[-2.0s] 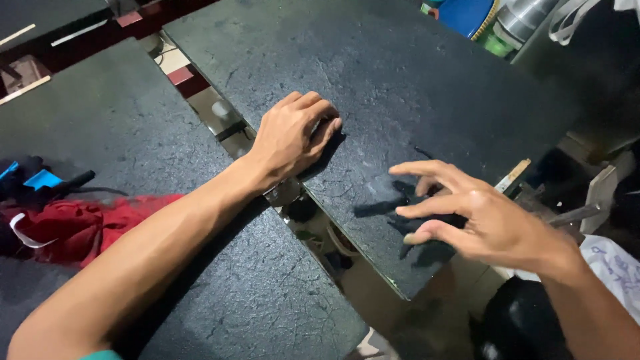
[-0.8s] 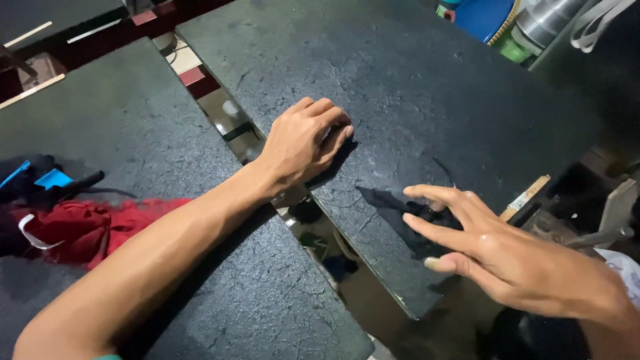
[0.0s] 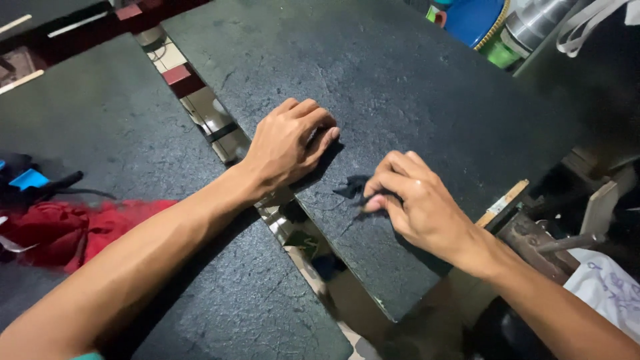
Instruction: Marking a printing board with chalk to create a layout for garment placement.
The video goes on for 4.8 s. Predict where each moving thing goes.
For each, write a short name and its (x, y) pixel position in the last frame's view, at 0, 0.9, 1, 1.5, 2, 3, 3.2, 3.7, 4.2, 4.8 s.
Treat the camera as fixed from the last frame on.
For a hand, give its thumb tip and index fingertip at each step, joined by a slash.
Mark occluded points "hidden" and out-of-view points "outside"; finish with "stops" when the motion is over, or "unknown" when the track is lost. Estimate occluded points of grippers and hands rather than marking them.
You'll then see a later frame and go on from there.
black cloth rag: (362, 188) (367, 176) (373, 169) (386, 211) (409, 149) (375, 138) (381, 142) (397, 162) (398, 150) (403, 176)
short black fabric strip: hidden hidden hidden hidden hidden (510, 102) (485, 117) (428, 113) stops
left hand: (336, 132)/(331, 127) (334, 130)/(331, 130) (333, 128)/(330, 130) (336, 128)/(333, 129) (340, 123)/(342, 118) (372, 143)/(358, 147) (370, 137)/(362, 145) (376, 156)/(374, 139) (375, 163)/(376, 123) (378, 158)/(382, 155)
right hand: (371, 199)/(369, 200) (365, 172)/(367, 174) (373, 159)/(378, 160) (372, 222)/(377, 222) (430, 137)/(416, 137) (531, 83)/(550, 88) (479, 113)/(493, 92) (421, 143)/(414, 123) (416, 147)/(420, 149) (409, 202)/(424, 158)

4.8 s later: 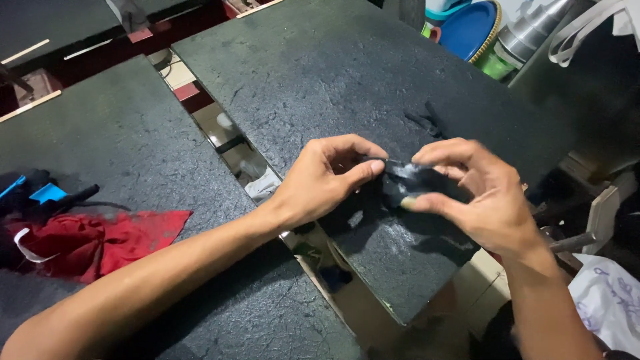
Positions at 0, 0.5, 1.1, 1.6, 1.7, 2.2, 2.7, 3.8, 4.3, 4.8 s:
black cloth rag: (406, 182) (399, 183) (411, 187) (408, 185) (407, 186) (397, 190) (410, 172) (426, 182) (583, 156) (573, 151)
long black fabric strip: hidden hidden hidden hidden hidden hidden hidden hidden (448, 209) (452, 167)
left hand: (382, 166)/(386, 163) (391, 167)/(372, 170) (393, 188)/(396, 159) (410, 191)/(399, 180) (404, 190)/(390, 186) (391, 175)/(396, 172) (396, 163)/(385, 166) (401, 176)/(397, 168) (399, 221)/(410, 195) (439, 157)/(446, 151)
right hand: (413, 207)/(425, 165) (422, 185)/(421, 190) (449, 165)/(457, 157) (428, 190)/(415, 163) (431, 191)/(418, 165) (405, 208)/(414, 191) (432, 180)/(434, 170) (429, 190)/(438, 175) (553, 143)/(580, 162) (549, 147)/(578, 170)

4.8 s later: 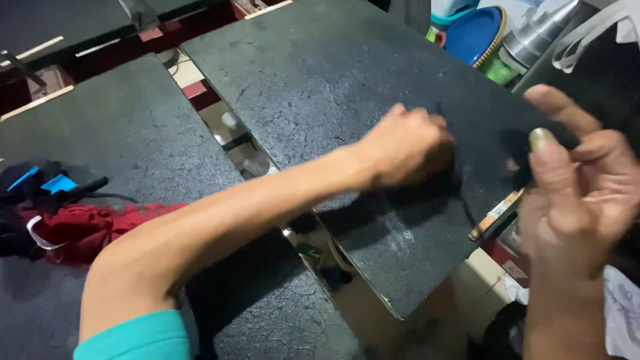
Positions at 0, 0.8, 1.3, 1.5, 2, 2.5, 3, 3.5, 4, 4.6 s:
black cloth rag: (565, 148) (415, 239) (414, 245) (413, 245) (407, 230) (384, 197) (415, 244) (396, 222) (380, 199) (409, 243)
long black fabric strip: (450, 165) (439, 148) stops
left hand: (439, 155)/(446, 150) (263, 70)/(249, 68) (229, 76)/(212, 72) (229, 72)/(216, 72) (235, 73)/(211, 65) (238, 65)/(215, 68) (252, 66)/(207, 64) (246, 66)/(212, 65) (244, 61)/(213, 63) (255, 70)/(210, 63)
right hand: (543, 145)/(570, 166) (418, 246)/(411, 237) (416, 253)/(413, 249) (419, 251)/(402, 233) (395, 227)/(395, 225) (372, 193)/(374, 196) (403, 246)/(402, 234) (393, 217)/(390, 220) (377, 192)/(375, 197) (402, 235)/(403, 238)

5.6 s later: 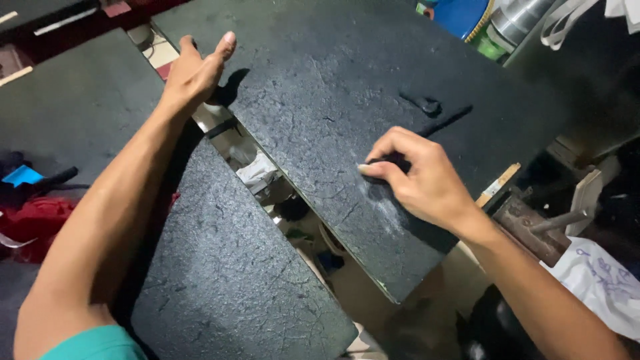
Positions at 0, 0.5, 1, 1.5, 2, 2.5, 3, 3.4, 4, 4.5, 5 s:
black cloth rag: (388, 165) (399, 221) (369, 184) (392, 155) (383, 202) (357, 166) (394, 217) (365, 185) (411, 215) (374, 231) (345, 200)
right hand: (365, 167)/(372, 169) (399, 213)/(396, 218) (367, 175)/(370, 183) (370, 154)/(376, 154) (379, 195)/(381, 200) (369, 161)/(358, 164) (392, 210)/(390, 217) (369, 176)/(373, 186) (403, 203)/(402, 218) (368, 221)/(383, 231) (349, 189)/(355, 202)

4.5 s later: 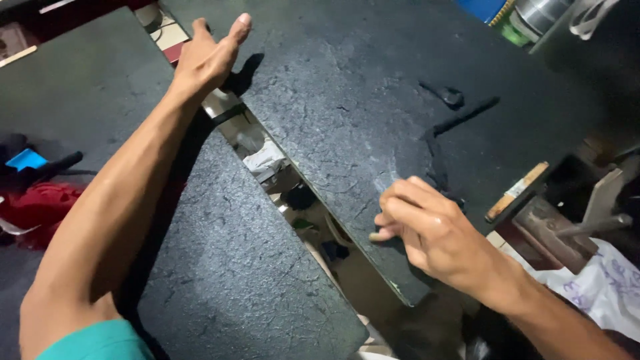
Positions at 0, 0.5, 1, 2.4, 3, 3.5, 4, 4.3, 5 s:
black cloth rag: (388, 230) (358, 196) (402, 250) (377, 228) (348, 193) (407, 225) (365, 209) (367, 161) (396, 173)
left hand: (243, 21)/(202, 18) (242, 19)/(200, 17) (241, 21)/(192, 15) (238, 11)/(199, 17) (241, 14)/(201, 17) (250, 28)/(195, 15) (256, 35)/(247, 38) (385, 117)/(400, 102) (391, 102)/(408, 103)
right hand: (382, 219)/(399, 231) (362, 184)/(370, 199) (396, 243)/(402, 250) (369, 216)/(383, 227) (349, 185)/(356, 196) (396, 224)/(395, 225) (365, 195)/(371, 209) (375, 162)/(362, 157) (392, 166)/(393, 177)

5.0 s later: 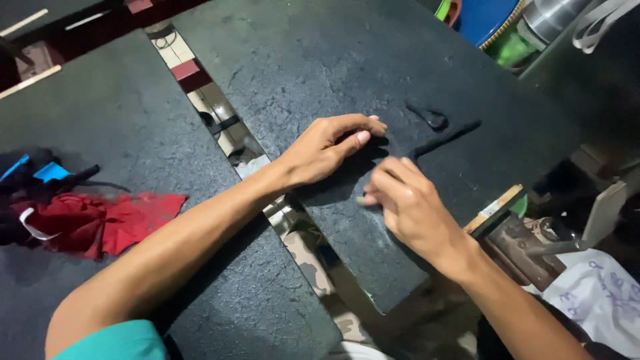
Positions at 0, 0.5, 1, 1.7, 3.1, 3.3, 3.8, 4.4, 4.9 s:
black cloth rag: (372, 195) (453, 182) (462, 183) (461, 179) (461, 181) (461, 180) (461, 179) (461, 180) (433, 169)
left hand: (367, 133)/(384, 132) (374, 192)/(367, 179) (373, 185)/(367, 180) (355, 188)/(355, 187) (359, 176)/(354, 180) (364, 182)/(357, 185) (361, 184)/(359, 186) (352, 185)/(358, 185) (344, 123)/(344, 121)
right hand: (369, 189)/(369, 198) (431, 160)/(435, 167) (447, 163)/(445, 168) (455, 157)/(454, 166) (459, 158)/(456, 165) (457, 157)/(456, 165) (456, 157)/(454, 163) (456, 157)/(454, 163) (408, 166)/(409, 151)

